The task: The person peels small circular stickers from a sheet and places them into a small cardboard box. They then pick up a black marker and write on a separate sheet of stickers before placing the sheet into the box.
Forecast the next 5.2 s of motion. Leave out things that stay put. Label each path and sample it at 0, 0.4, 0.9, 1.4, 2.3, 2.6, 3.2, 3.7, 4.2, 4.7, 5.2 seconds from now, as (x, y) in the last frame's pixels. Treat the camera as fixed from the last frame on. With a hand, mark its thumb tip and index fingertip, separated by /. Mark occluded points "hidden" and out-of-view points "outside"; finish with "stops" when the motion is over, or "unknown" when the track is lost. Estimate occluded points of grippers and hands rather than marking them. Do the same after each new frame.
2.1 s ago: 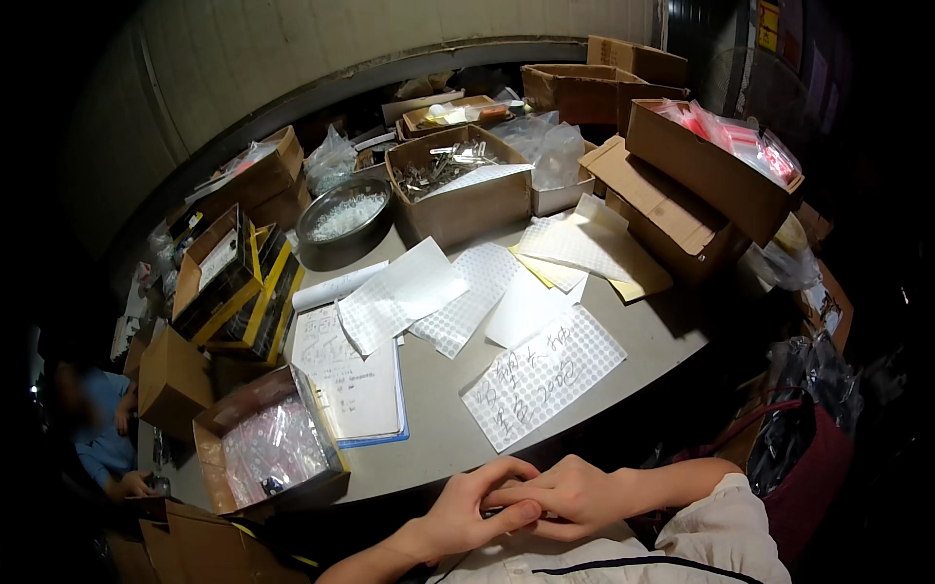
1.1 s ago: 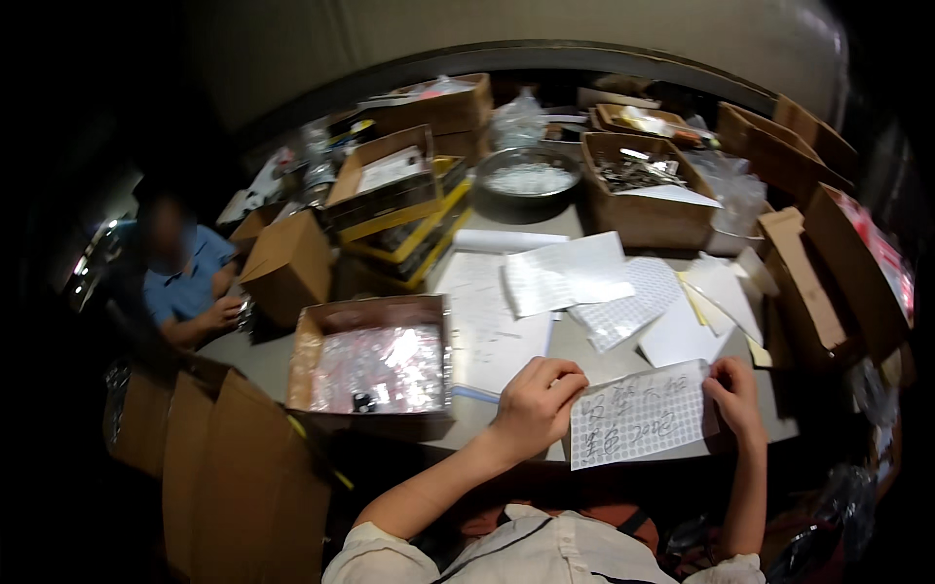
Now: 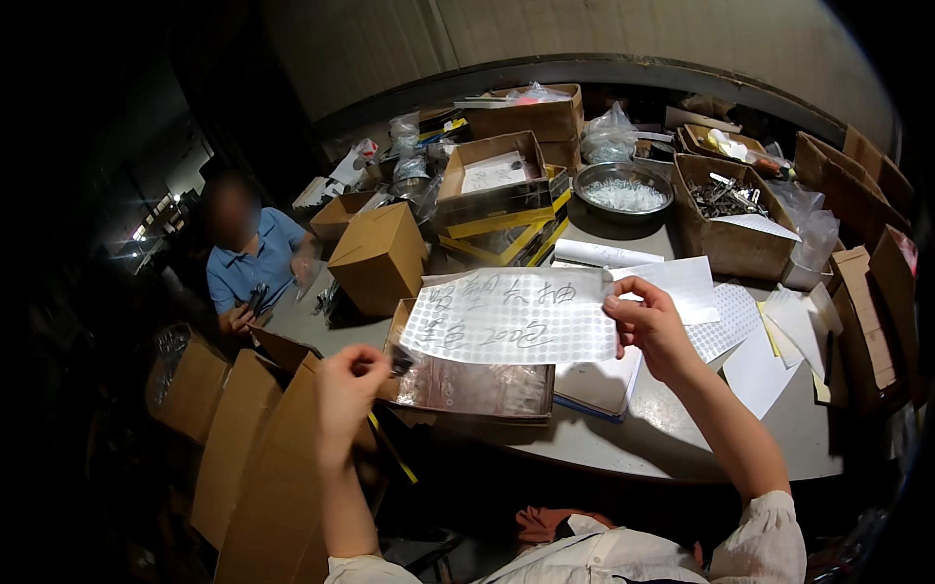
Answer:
sticker sheet with black handwriting: (511, 315) (502, 259) (534, 200) (533, 211) (534, 218) (517, 254) (499, 291) (477, 359) (488, 343) (504, 302) (467, 353)
small clear bag with black parts: (400, 359) (400, 330) (426, 329) (446, 329) (504, 366) (481, 369) (425, 373) (411, 345) (377, 407) (376, 394) (375, 382)
left hand: (384, 361)/(385, 364) (384, 336)/(380, 331) (449, 348)/(461, 321) (433, 325)/(426, 326) (494, 357)/(508, 331) (482, 347)/(491, 330) (412, 369)/(407, 369) (390, 342)/(385, 342) (370, 390)/(392, 390) (404, 371)/(413, 364) (366, 357)/(366, 359)
right hand: (608, 303)/(608, 301) (599, 269)/(600, 265) (635, 226)/(632, 227) (631, 233)/(629, 234) (632, 237)/(628, 236) (610, 254)/(611, 254) (582, 287)/(579, 274) (548, 340)/(547, 314) (555, 315)/(548, 320) (579, 321)/(563, 314) (539, 354)/(528, 346)

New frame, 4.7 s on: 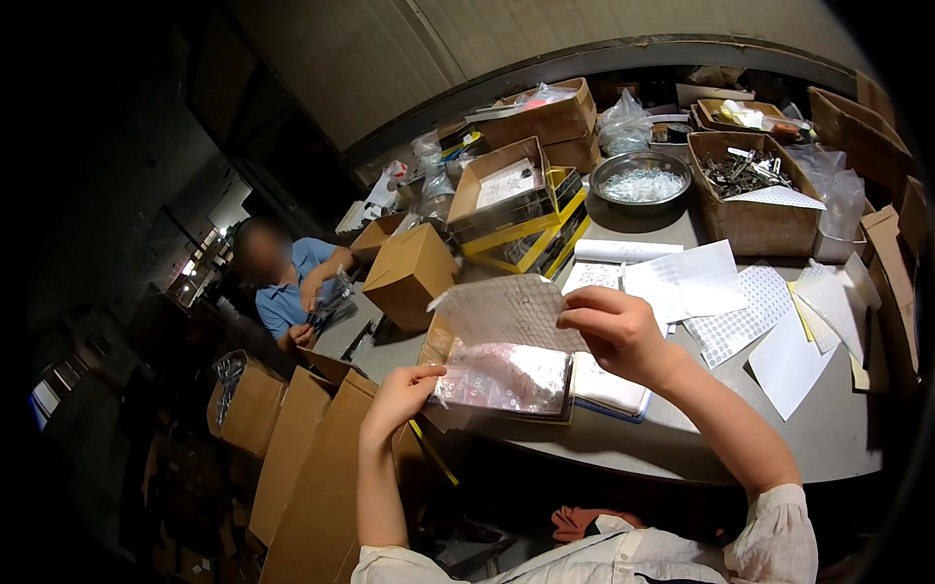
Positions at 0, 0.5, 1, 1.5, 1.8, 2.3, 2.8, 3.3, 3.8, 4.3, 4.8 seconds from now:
sticker sheet with black handwriting: (508, 312) (491, 360) (522, 356) stops
small clear bag with black parts: (410, 402) (410, 391) (498, 375) stops
left hand: (436, 380)/(446, 373) (400, 370)/(401, 371) (469, 349)/(460, 336) outside/(685, 537) outside/(735, 486) (695, 531)/(709, 425) outside/(761, 479) outside/(698, 511) outside/(791, 538) unknown
right hand: (585, 324)/(565, 320) (558, 357)/(549, 350) (569, 327)/(559, 300) outside unknown

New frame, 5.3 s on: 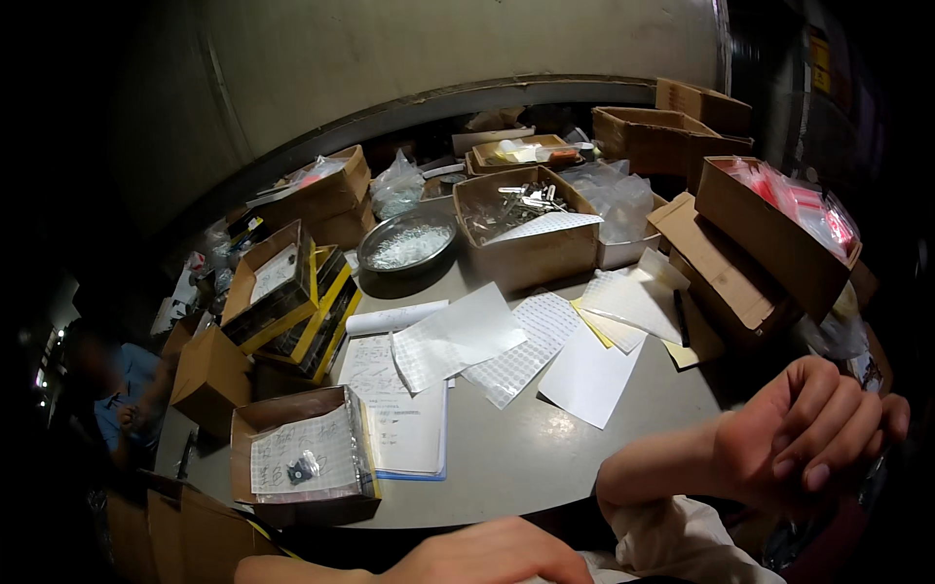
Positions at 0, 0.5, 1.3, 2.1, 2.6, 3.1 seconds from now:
left hand: outside outside/(546, 544) outside/(551, 544) outside/(540, 541) outside/(526, 541) (534, 557)/(527, 521)
right hand: (874, 443)/(874, 435) (873, 472)/(849, 462) unknown

